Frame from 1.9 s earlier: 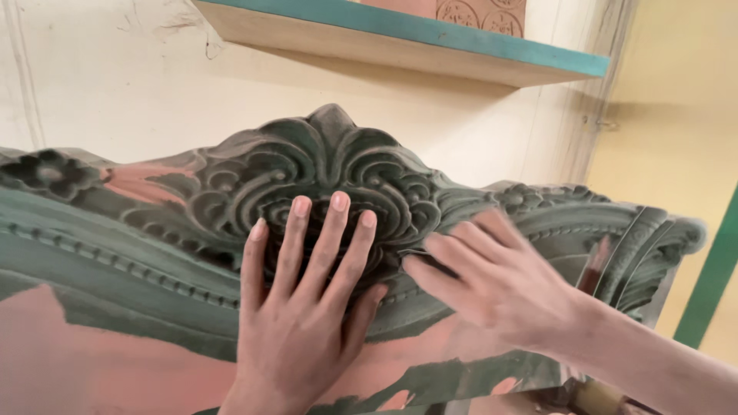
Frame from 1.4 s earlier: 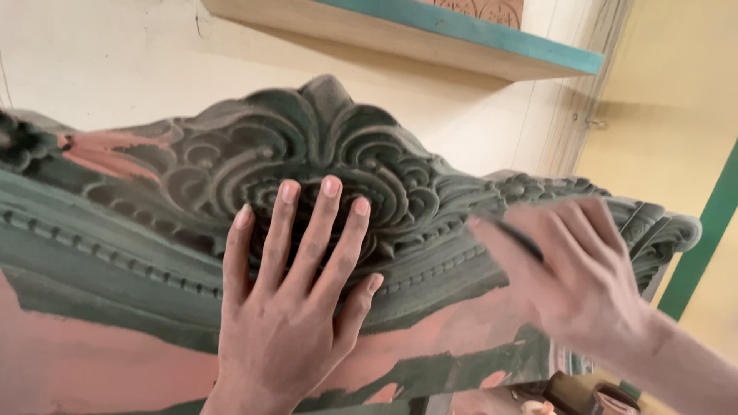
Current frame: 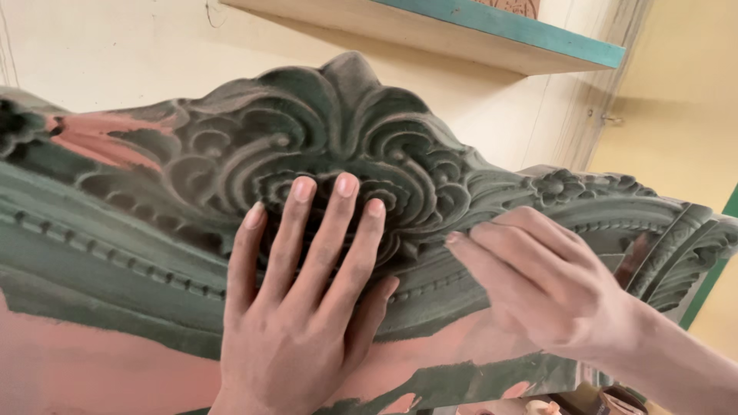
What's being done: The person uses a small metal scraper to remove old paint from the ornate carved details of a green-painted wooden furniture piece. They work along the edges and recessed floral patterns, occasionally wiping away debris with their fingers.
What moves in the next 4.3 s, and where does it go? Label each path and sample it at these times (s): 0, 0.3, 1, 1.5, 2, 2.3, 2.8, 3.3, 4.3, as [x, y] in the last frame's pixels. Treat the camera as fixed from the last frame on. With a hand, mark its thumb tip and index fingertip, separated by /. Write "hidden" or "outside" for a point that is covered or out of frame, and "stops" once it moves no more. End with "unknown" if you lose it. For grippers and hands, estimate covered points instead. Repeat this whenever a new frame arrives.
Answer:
small dark folded sandpaper (scraper): [464, 233] [435, 238] [408, 266] [422, 264] [444, 282] [437, 279] [403, 273] [390, 364] [395, 294]
left hand: [385, 278]/[371, 206] [387, 281]/[371, 209] [358, 310]/[341, 255] [358, 316]/[336, 262] [356, 315]/[337, 261] [357, 312]/[338, 260] [337, 338]/[324, 286] outside/[385, 389] [395, 332]/[423, 257]
right hand: [483, 265]/[464, 236] [459, 267]/[443, 240] [432, 331]/[413, 278] [420, 312]/[406, 274] [447, 294]/[441, 279] [437, 303]/[409, 269] [381, 329]/[374, 291] outside/[403, 370] [586, 187]/[579, 179]

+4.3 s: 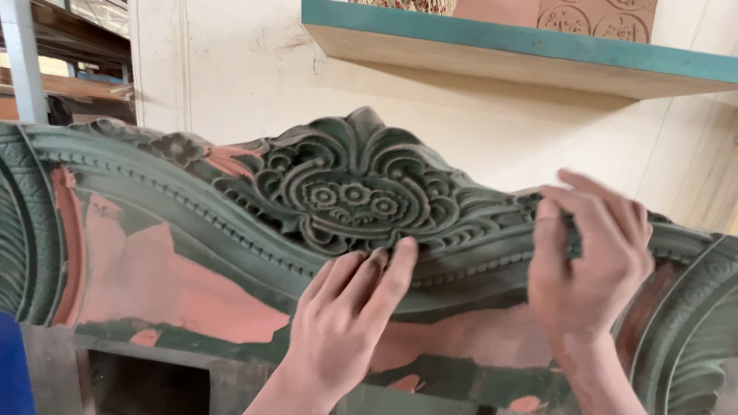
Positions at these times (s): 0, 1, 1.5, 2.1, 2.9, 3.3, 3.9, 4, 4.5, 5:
small dark folded sandpaper (scraper): [384, 263] [364, 280] [397, 256] [369, 255] [356, 264] [373, 250] [365, 269] [331, 261] [396, 294] hidden
left hand: [384, 290]/[403, 240] [370, 296]/[384, 266] [398, 273]/[415, 255] [361, 284]/[371, 259] [346, 268]/[354, 254] [364, 281]/[379, 250] [372, 291]/[386, 259] [335, 289]/[353, 253] [401, 299]/[402, 288] [392, 282]/[407, 233]
right hand: [552, 202]/[549, 196] [531, 203]/[545, 179] [530, 208]/[545, 182] [533, 210]/[554, 182] [530, 211]/[550, 180] [531, 207]/[553, 177] [530, 218]/[547, 186] [524, 211]/[543, 181] [519, 240]/[538, 205] [558, 253]/[551, 242]

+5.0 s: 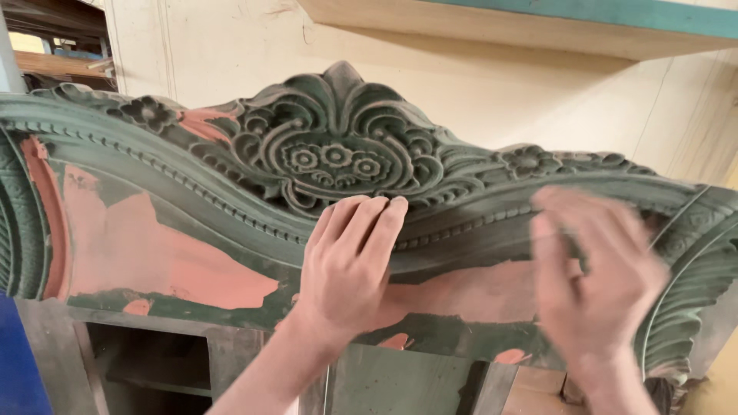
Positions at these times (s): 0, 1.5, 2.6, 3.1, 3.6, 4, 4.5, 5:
small dark folded sandpaper (scraper): hidden hidden [390, 269] [421, 217] [411, 205] [400, 200] [397, 194] [414, 218]
left hand: [386, 246]/[400, 196] [402, 213]/[412, 196] [375, 251]/[368, 235] [382, 194]/[387, 200] [368, 136]/[351, 96] [362, 142]/[349, 100] [361, 146]/[351, 105] [361, 147]/[348, 110]
right hand: [550, 216]/[544, 206] [549, 162]/[549, 161] [465, 264]/[468, 259] [424, 234]/[430, 220] [416, 212]/[421, 210] [414, 197]/[411, 203] [411, 194]/[405, 194] [408, 198]/[411, 200]

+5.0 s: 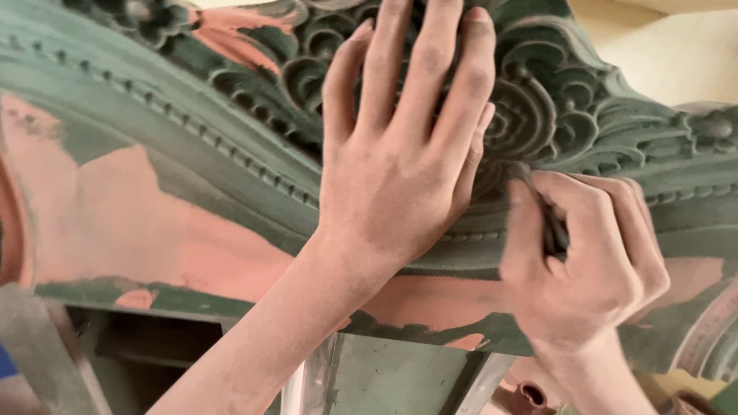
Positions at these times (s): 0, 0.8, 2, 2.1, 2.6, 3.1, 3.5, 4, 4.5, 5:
small dark folded sandpaper (scraper): [540, 205] [529, 195] [640, 199] [692, 180] outside outside outside [608, 10] outside outside
left hand: [480, 88]/[479, 12] [471, 93]/[464, 16] [516, 113]/[488, 5] [520, 113]/outside [519, 126]/[498, 10] [519, 120]/[492, 20] [521, 119]/[494, 17] [520, 125]/[500, 21] [521, 123]/[496, 18] [527, 121]/[505, 19]
right hand: [526, 172]/[540, 179] [511, 190]/[517, 204] [622, 160]/[644, 157] [654, 117]/[681, 115] outside outside outside [593, 6]/outside outside outside

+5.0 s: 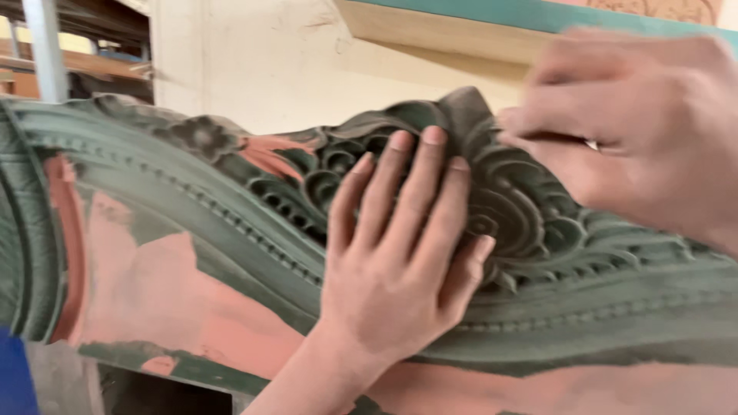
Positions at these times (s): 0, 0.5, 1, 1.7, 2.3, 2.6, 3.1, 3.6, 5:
small dark folded sandpaper (scraper): [548, 138] [611, 269] [550, 294] [497, 135] [496, 160] [495, 164] [513, 119] [527, 131] [472, 96]
left hand: [479, 232]/[454, 162] [482, 296]/[490, 270] [544, 304]/[563, 291] [479, 173]/[487, 150] [494, 176]/[500, 164] [484, 179]/[499, 160] [524, 126]/[512, 124] [512, 154]/[505, 161] [478, 79]/[454, 125]
right hand: [537, 139]/[534, 126] [646, 286]/[626, 261] [547, 250]/[519, 254] [552, 161]/[562, 155] [553, 175]/[580, 159] [567, 183]/[574, 162] [580, 181]/[589, 166] [575, 183]/[587, 163] [577, 187]/[596, 164]

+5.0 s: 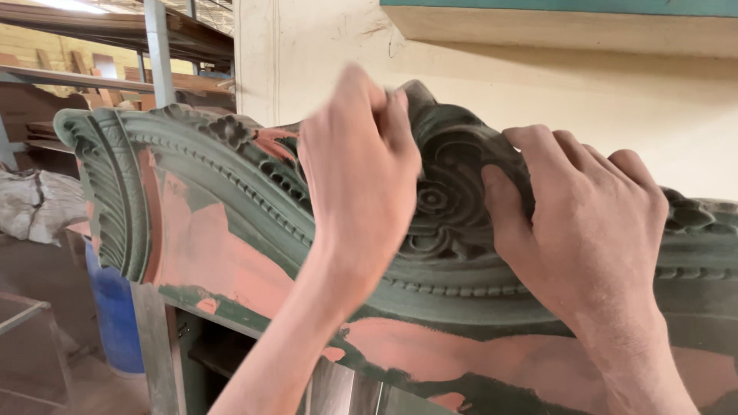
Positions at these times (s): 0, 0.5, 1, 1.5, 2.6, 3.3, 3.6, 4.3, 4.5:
small dark folded sandpaper (scraper): [389, 98] [413, 98] [420, 100] [369, 207] [408, 85] [407, 122] [407, 137] [400, 128] [403, 127]
left hand: [396, 84]/[373, 120] [419, 95]/[402, 123] [415, 106]/[409, 106] [375, 175]/[365, 181] [410, 110]/[419, 114] [408, 136]/[409, 133] [410, 142]/[389, 157] [408, 134]/[383, 164] [412, 122]/[388, 154]
right hand: [500, 167]/[521, 147] [498, 171]/[520, 144] [497, 168]/[521, 145] [500, 166]/[519, 136] [508, 169]/[532, 147] [501, 174]/[526, 151] [503, 171]/[527, 150] [476, 130]/[522, 159] [476, 128]/[523, 158]

